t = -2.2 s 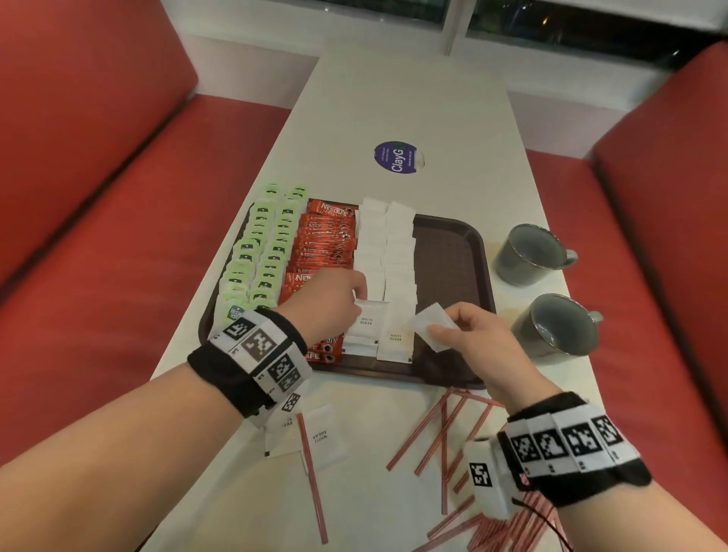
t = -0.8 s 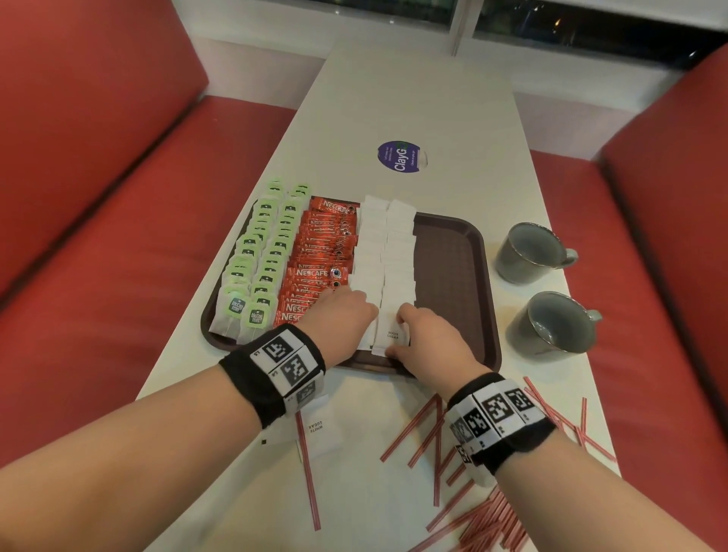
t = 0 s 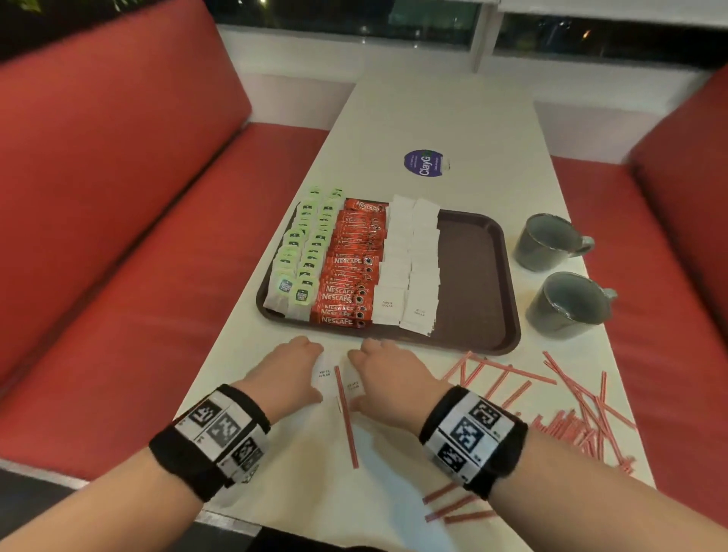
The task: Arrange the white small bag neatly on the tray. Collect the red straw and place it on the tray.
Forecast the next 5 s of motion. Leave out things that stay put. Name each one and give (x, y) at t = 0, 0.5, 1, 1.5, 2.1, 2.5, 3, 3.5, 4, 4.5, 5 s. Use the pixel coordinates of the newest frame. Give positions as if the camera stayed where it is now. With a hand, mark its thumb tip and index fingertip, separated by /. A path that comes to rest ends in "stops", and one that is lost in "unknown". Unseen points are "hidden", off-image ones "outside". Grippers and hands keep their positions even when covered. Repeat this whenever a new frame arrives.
white sugar packet: (324, 374) (317, 368) (299, 331) (389, 276) (395, 298) (391, 307) stops
white sugar packet: (354, 386) (363, 378) (393, 336) (424, 300) (453, 293) (452, 280) (441, 271) (422, 312) (420, 318) stops
bunch of red straws: (563, 435) (563, 435) (563, 435) (563, 435) (563, 435) (563, 435) (563, 435) (563, 435) (563, 435) (563, 435) (543, 463)
left hand: (326, 394)/(322, 348) (314, 382)/(313, 350) (283, 323)/(291, 319) (377, 259)/(385, 259) (389, 274)/(396, 281) (380, 281)/(388, 284) (432, 260)/(434, 260) (373, 297)/(369, 292) (353, 327)/(355, 323) (428, 396)/(432, 364) (476, 446)/(465, 409)
right hand: (349, 398)/(354, 360) (371, 402)/(378, 358) (399, 336)/(406, 338) (438, 296)/(435, 300) (468, 293)/(462, 291) (467, 280)/(462, 278) (447, 268)/(450, 260) (429, 298)/(425, 292) (433, 301)/(448, 284) (626, 471)/(635, 446) (527, 447)/(542, 434)

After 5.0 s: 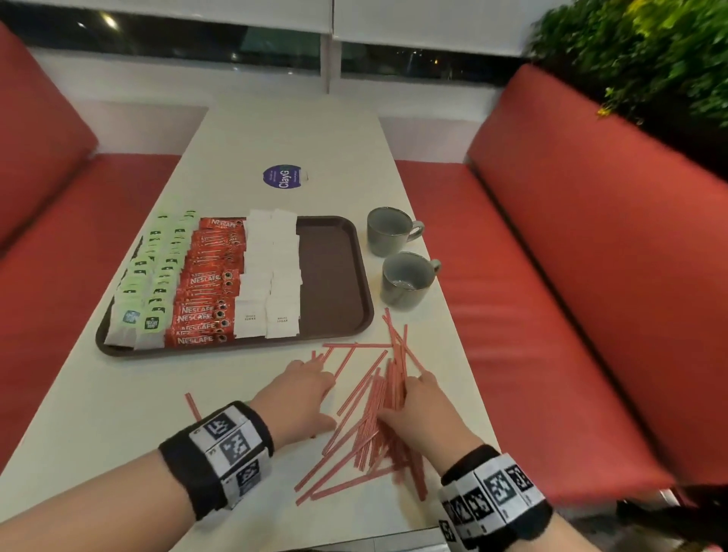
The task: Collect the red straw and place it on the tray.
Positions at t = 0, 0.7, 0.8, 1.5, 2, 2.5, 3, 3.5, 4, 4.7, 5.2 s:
bunch of red straws: (379, 412) (357, 422) (353, 421) (336, 404) (309, 327) (330, 318) (301, 355) (278, 328) (301, 260) (316, 248) (313, 260)
left hand: (340, 420)/(332, 391) (340, 471)/(357, 409) (327, 458)/(342, 409) (303, 434)/(305, 360) (329, 308)/(347, 325) (353, 297)/(351, 309) (268, 261)/(292, 277) (259, 246)/(280, 285) (244, 226)/(257, 233) (201, 321)/(210, 328) (208, 333)/(217, 339)
right hand: (379, 405)/(395, 392) (373, 395)/(347, 386) (377, 394)/(358, 391) (370, 382)/(353, 390) (318, 350)/(305, 336) (334, 309)/(300, 320) (302, 331)/(278, 360) (286, 334)/(280, 352) (303, 276)/(292, 284) (316, 261)/(324, 265) (322, 263)/(326, 264)

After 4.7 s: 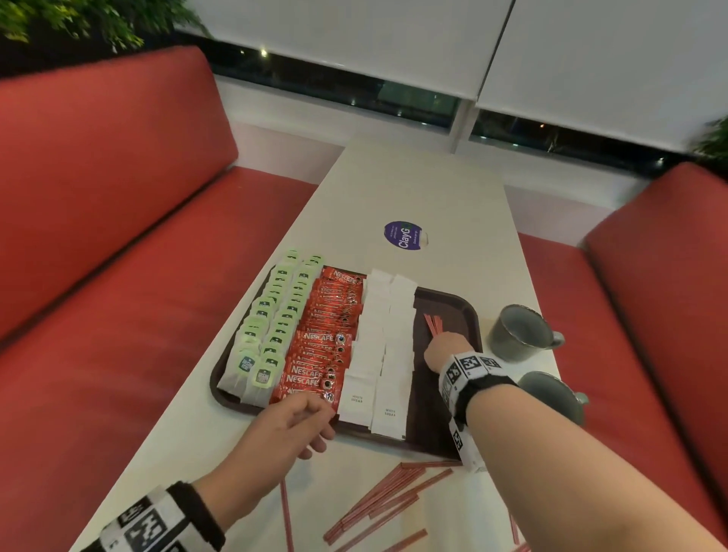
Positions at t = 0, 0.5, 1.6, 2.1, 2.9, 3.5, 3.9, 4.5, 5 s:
bunch of red straws: (436, 331) (430, 345) stops
bunch of red straws: (381, 501) (381, 501) outside outside outside outside (385, 547) (455, 461) (477, 428)
left hand: (325, 409)/(333, 421) (328, 426)/(336, 436) outside/(400, 478) outside/(415, 510) (380, 551)/(387, 508) outside/(371, 540) (380, 542)/(385, 533) (350, 406)/(391, 445) (444, 438)/(475, 480)
right hand: (434, 347)/(438, 352) (443, 356)/(444, 354) (478, 549)/(503, 530) outside outside/(395, 533) outside/(407, 546) outside/(407, 545) (454, 499)/(452, 507) (462, 472)/(469, 460)

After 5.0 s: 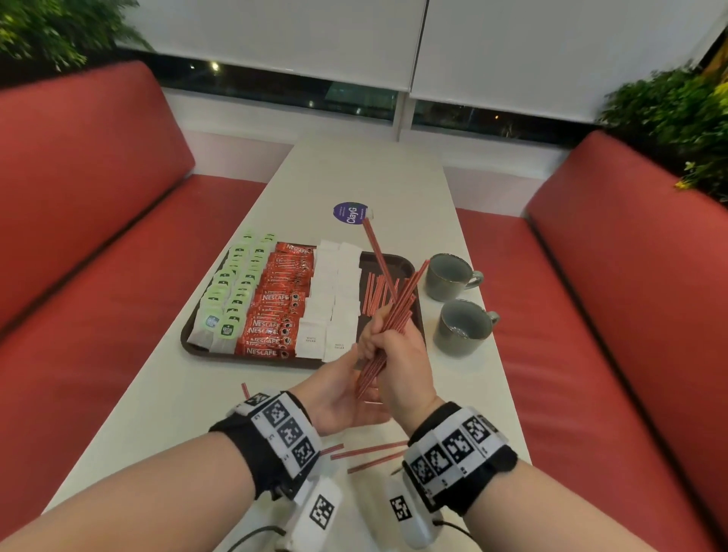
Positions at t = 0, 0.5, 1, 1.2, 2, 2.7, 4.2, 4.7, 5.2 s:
bunch of red straws: (392, 328) (387, 364) (377, 365) (376, 362) (394, 293) (380, 294) stops
small bunch of red straws: (370, 454) (370, 454) (370, 454) (370, 454) (370, 454) (370, 454) (346, 441) (349, 434) (346, 417)
left hand: (371, 341)/(398, 371) (363, 353)/(395, 368) (365, 359)/(389, 368) (366, 371)/(384, 368) (255, 357)/(267, 368) (277, 388)/(284, 393) (306, 446)/(276, 409) (291, 422)/(301, 419) (289, 416)/(306, 415)
right hand: (370, 345)/(371, 331) (363, 385)/(363, 372) (362, 374)/(362, 368) (354, 360)/(353, 355) (394, 281)/(389, 292) (380, 280)/(377, 282) (358, 424)/(367, 385) (391, 428)/(384, 428) (394, 415)/(381, 423)

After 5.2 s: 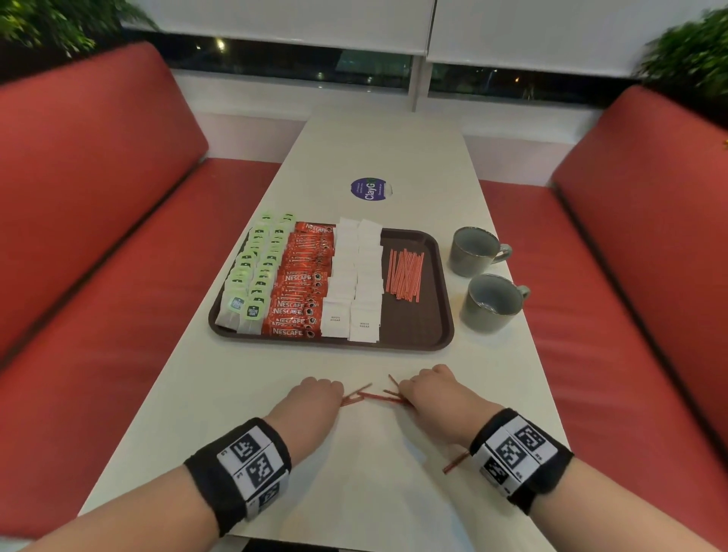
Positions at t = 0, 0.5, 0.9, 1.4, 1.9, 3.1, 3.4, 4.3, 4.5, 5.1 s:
small bunch of red straws: (375, 395) (385, 388) (410, 346) (367, 338) (393, 332) (364, 358) (396, 355) (396, 330) (386, 313) (411, 265)
single red straw: (457, 462) (457, 462) (457, 462) hidden hidden (457, 429) (429, 404) hidden hidden hidden
left hand: (319, 394)/(334, 393) (328, 388)/(339, 382) (347, 363)/(348, 368) (374, 311)/(387, 324) (399, 291)/(407, 302) (386, 325)/(380, 338) (431, 336)/(424, 345) (372, 237)/(381, 242) (367, 225)/(380, 229) (379, 255)/(385, 249)
right hand: (423, 393)/(410, 400) (421, 383)/(413, 381) (422, 366)/(415, 373) (381, 360)/(381, 353) (395, 325)/(365, 352) (471, 432)/(476, 441) (413, 375)/(421, 379) (396, 306)/(384, 330) (383, 298)/(373, 313) (413, 281)/(411, 289)

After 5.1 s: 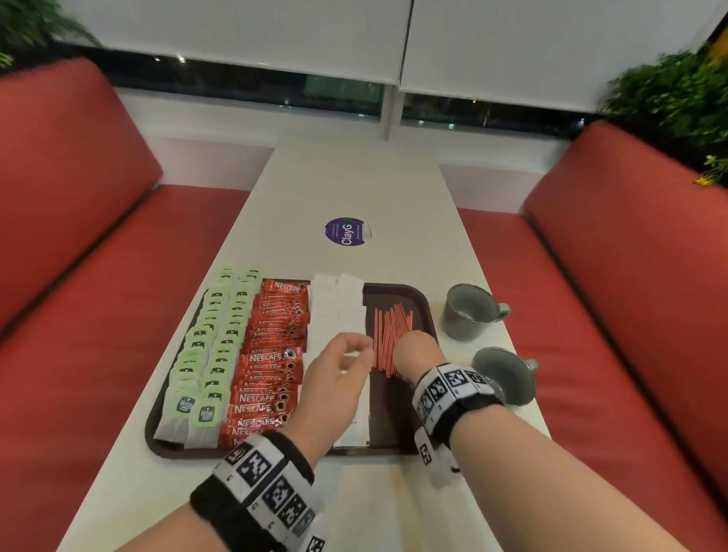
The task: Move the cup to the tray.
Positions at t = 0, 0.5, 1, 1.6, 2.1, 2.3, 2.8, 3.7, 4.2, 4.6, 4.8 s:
gray cup: (504, 377) (504, 377) (504, 377) (488, 358) stops
left hand: (368, 347)/(376, 340) (386, 458)/(392, 475) (463, 404)/(471, 387) (473, 355)/(471, 341) (445, 287)/(442, 285) (444, 294)/(444, 286) (444, 294)/(443, 286) (445, 295)/(445, 291) (396, 239)/(403, 229) (315, 384)/(311, 360) (325, 390)/(317, 365)
right hand: (406, 357)/(403, 364) (409, 382)/(410, 392) (564, 387)/(550, 369) (524, 354)/(520, 346) (515, 356)/(502, 350) (509, 363)/(499, 350) (510, 365)/(498, 347) (512, 370)/(498, 351) (535, 366)/(535, 349) (365, 408)/(364, 406) (355, 404)/(359, 399)

